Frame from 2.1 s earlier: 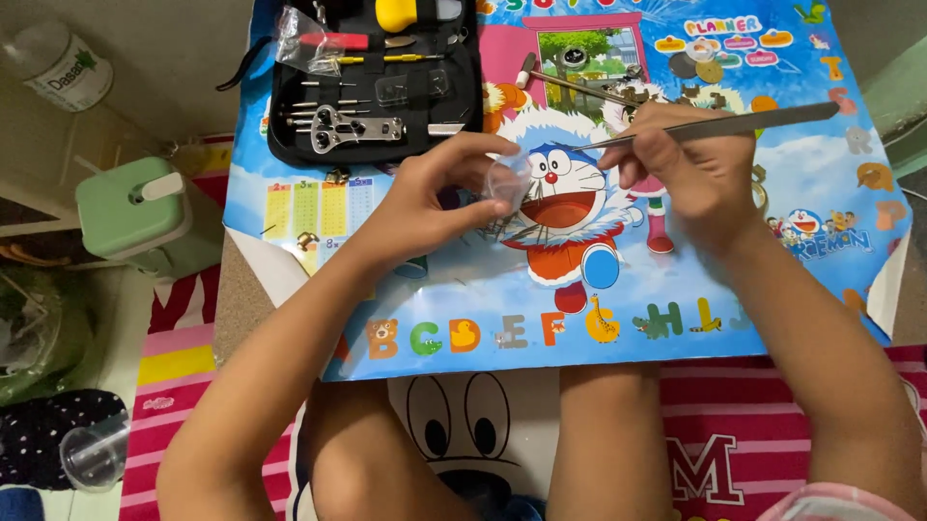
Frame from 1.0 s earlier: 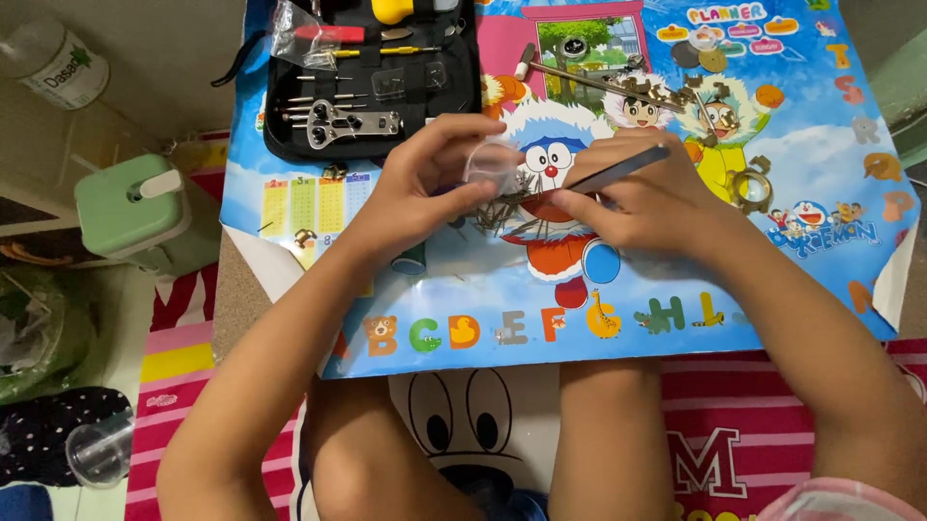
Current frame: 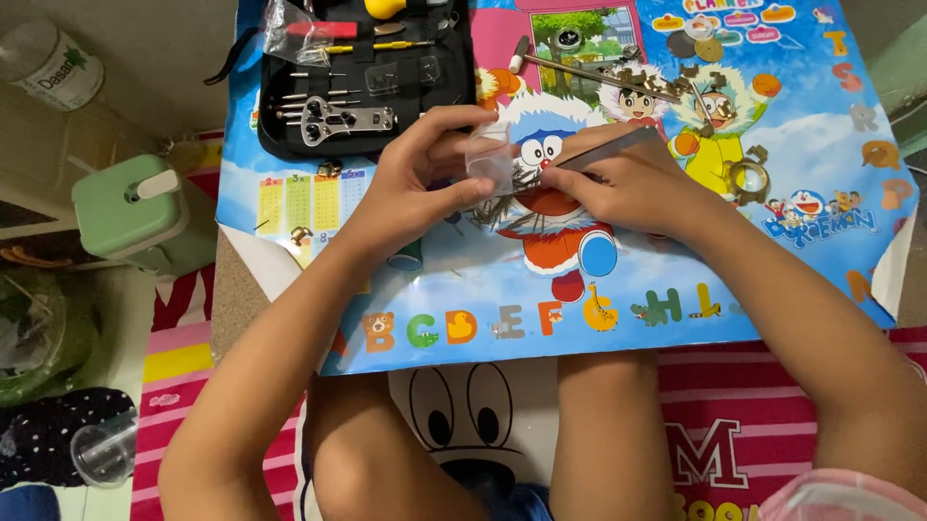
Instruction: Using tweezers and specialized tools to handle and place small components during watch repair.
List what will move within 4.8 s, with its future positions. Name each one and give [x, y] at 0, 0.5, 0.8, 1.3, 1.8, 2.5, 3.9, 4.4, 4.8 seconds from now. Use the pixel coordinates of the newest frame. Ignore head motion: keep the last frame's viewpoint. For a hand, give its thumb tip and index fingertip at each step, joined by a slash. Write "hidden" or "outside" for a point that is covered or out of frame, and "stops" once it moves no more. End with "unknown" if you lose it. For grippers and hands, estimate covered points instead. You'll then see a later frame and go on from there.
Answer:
metal tweezers: [584, 159] [661, 115] [677, 117] [680, 128] [590, 208] [563, 247] [603, 231] [590, 147] [575, 143]
small clear plastic container: [491, 165] [489, 171] [494, 184] [499, 189] [504, 193] [509, 240] [512, 214] [473, 162] [462, 155]
left hand: [487, 196]/[488, 119] [497, 212]/[492, 127] [504, 221]/[503, 141] [505, 222]/[510, 147] [508, 216]/[516, 146] [518, 256]/[500, 246] [512, 240]/[527, 198] [487, 195]/[498, 152] [487, 181]/[483, 133]
right hand: [555, 174]/[559, 179] [600, 117]/[588, 160] [616, 114]/[582, 158] [613, 144]/[589, 181] [555, 220]/[579, 236] [561, 269]/[591, 281] [558, 232]/[565, 236] [556, 161]/[561, 162] [544, 154]/[580, 185]

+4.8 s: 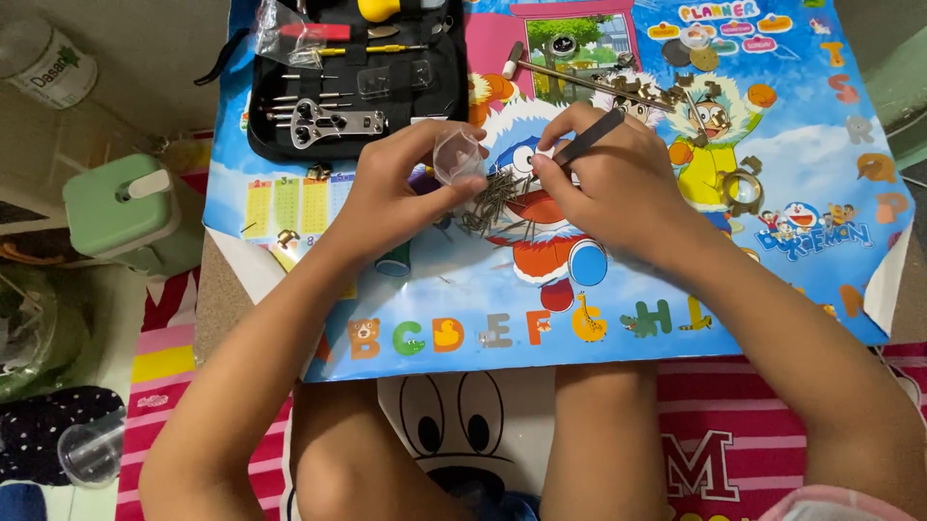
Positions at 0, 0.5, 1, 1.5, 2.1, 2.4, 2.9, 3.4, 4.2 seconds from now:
metal tweezers: [574, 149] [559, 154] [581, 141] [670, 162] [609, 135] [580, 164] [571, 170] [667, 156] [648, 206]
small clear plastic container: [459, 159] [464, 165] [470, 168] [505, 204] [493, 195] [486, 192] [488, 193] [497, 200] [509, 220]
left hand: [483, 186]/[481, 137] [486, 183]/[487, 136] [491, 195]/[488, 146] [513, 238]/[516, 184] [508, 225]/[510, 167] [512, 219]/[510, 154] [513, 218]/[511, 153] [512, 231]/[518, 170] [522, 247]/[521, 208]
right hand: [542, 160]/[577, 192] [537, 157]/[571, 188] [552, 148]/[540, 146] [597, 145]/[580, 160] [566, 147]/[574, 161] [535, 168]/[576, 190] [538, 168]/[560, 198] [601, 153]/[593, 204] [580, 196]/[581, 252]

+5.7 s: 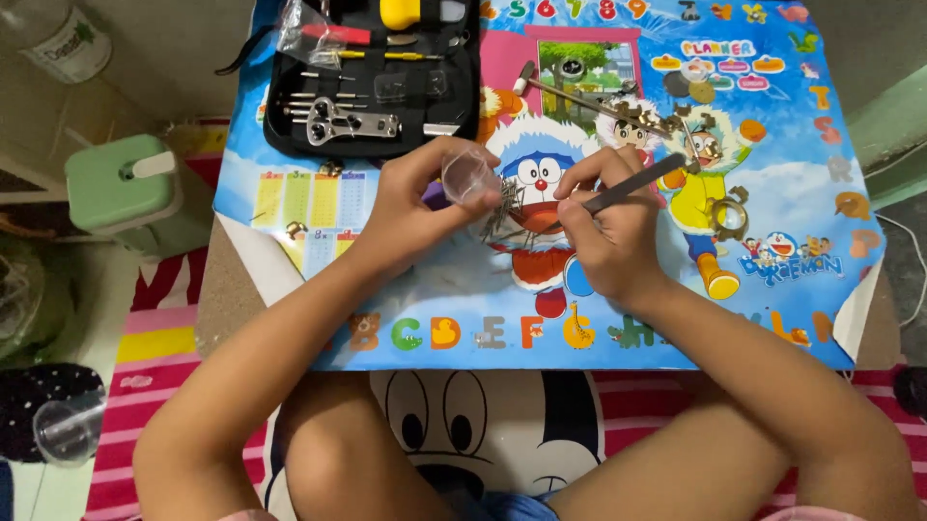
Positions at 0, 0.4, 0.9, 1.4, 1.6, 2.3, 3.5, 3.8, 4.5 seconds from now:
metal tweezers: [608, 197] [580, 197] [577, 199] [574, 201] [574, 193] [583, 199] [570, 214] [569, 216] [565, 223]
small clear plastic container: [469, 179] [459, 174] [465, 181] [466, 174] [463, 168] [459, 169] [454, 163] stops
left hand: [504, 203]/[492, 175] [488, 194]/[477, 160] [492, 205]/[484, 171] [500, 195]/[486, 168] [495, 190]/[485, 166] [489, 188]/[481, 165] [484, 181]/[482, 164] stops
right hand: [562, 197]/[581, 245] [546, 200]/[558, 224] [542, 197]/[556, 222] [536, 193]/[554, 231] [541, 186]/[561, 222] [542, 187]/[554, 225] [527, 205]/[545, 235] stops

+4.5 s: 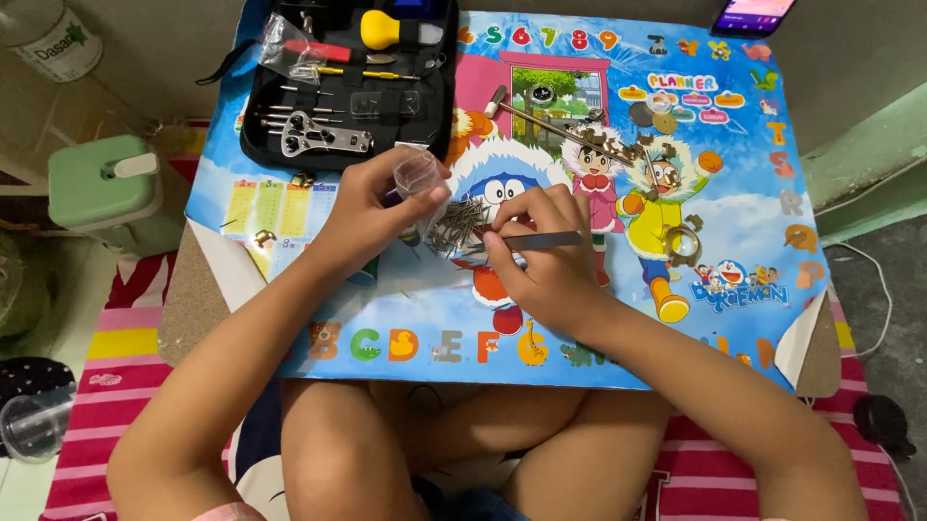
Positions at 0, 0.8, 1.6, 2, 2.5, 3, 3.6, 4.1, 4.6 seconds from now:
metal tweezers: [521, 243] [514, 253] [497, 266] [516, 237] [509, 241] [502, 245] [541, 189] [537, 178] [521, 192]
small clear plastic container: [419, 178] [422, 182] [414, 186] [435, 203] hidden hidden [363, 140] [372, 148] [373, 148]
left hand: [444, 195]/[443, 176] [449, 200]/[448, 181] [446, 196]/[431, 171] [460, 211]/[434, 186] unknown
right hand: [485, 229]/[503, 257] [477, 243]/[500, 267] [464, 245]/[495, 272] [494, 225]/[508, 246] unknown

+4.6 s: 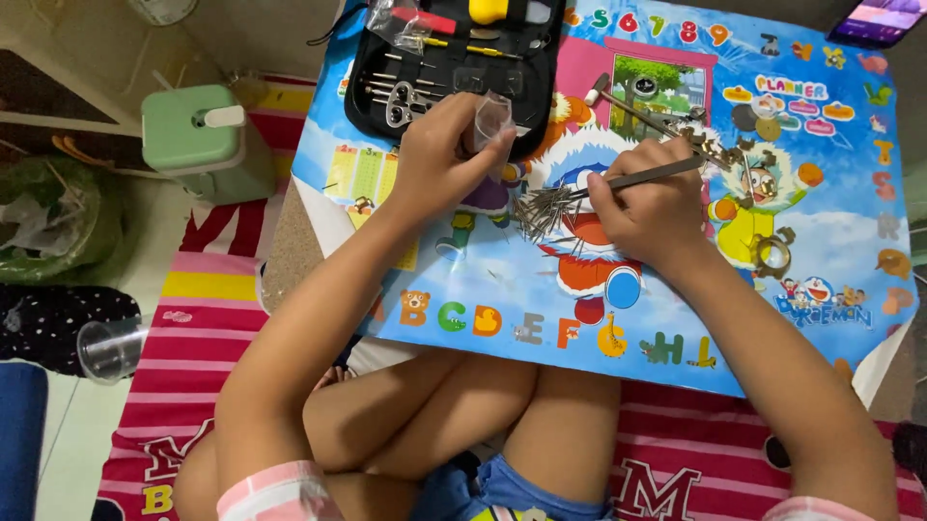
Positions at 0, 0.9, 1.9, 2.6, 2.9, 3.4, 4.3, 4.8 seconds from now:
metal tweezers: [626, 181] [621, 185] [704, 180] [662, 190] [663, 184] [634, 183] [614, 189] [615, 192]
small clear plastic container: [492, 123] [496, 122] [557, 199] [557, 204] [549, 190] [538, 167] [538, 188] [537, 185]
left hand: [510, 135]/[501, 118] [518, 132]/[496, 135] [574, 217]/[559, 195] [570, 216]/[563, 193] [567, 206]/[557, 183] [556, 183]/[549, 161] [553, 200]/[553, 187] [550, 202]/[554, 192]
right hand: [596, 171]/[610, 193] [587, 175]/[593, 197] [670, 156]/[622, 176] [633, 182]/[614, 248] [644, 173]/[628, 244] [595, 178]/[615, 209] [571, 196]/[573, 215] [576, 193]/[564, 197]

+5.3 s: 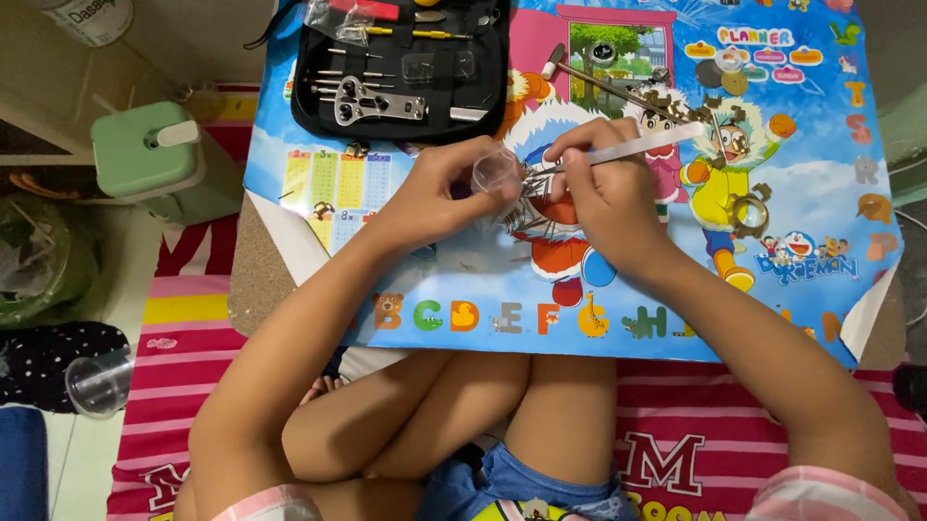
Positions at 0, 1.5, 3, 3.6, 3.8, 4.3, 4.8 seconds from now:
metal tweezers: [614, 152] [606, 152] [588, 160] [586, 150] [588, 151] [645, 138] [633, 162]
small clear plastic container: [497, 175] [512, 186] [487, 166] [495, 168] [495, 169] [506, 184] [525, 204]
left hand: [515, 197]/[517, 176] [526, 206]/[514, 181] [507, 176]/[505, 166] [516, 182]/[517, 172] [516, 182]/[516, 173] [518, 203]/[517, 184] [533, 231]/[528, 200]
right hand: [569, 148]/[547, 169] [573, 146]/[577, 172] [547, 156]/[561, 200] [543, 158]/[540, 201] [549, 155]/[532, 175] [600, 132]/[574, 136] [584, 148]/[570, 143]

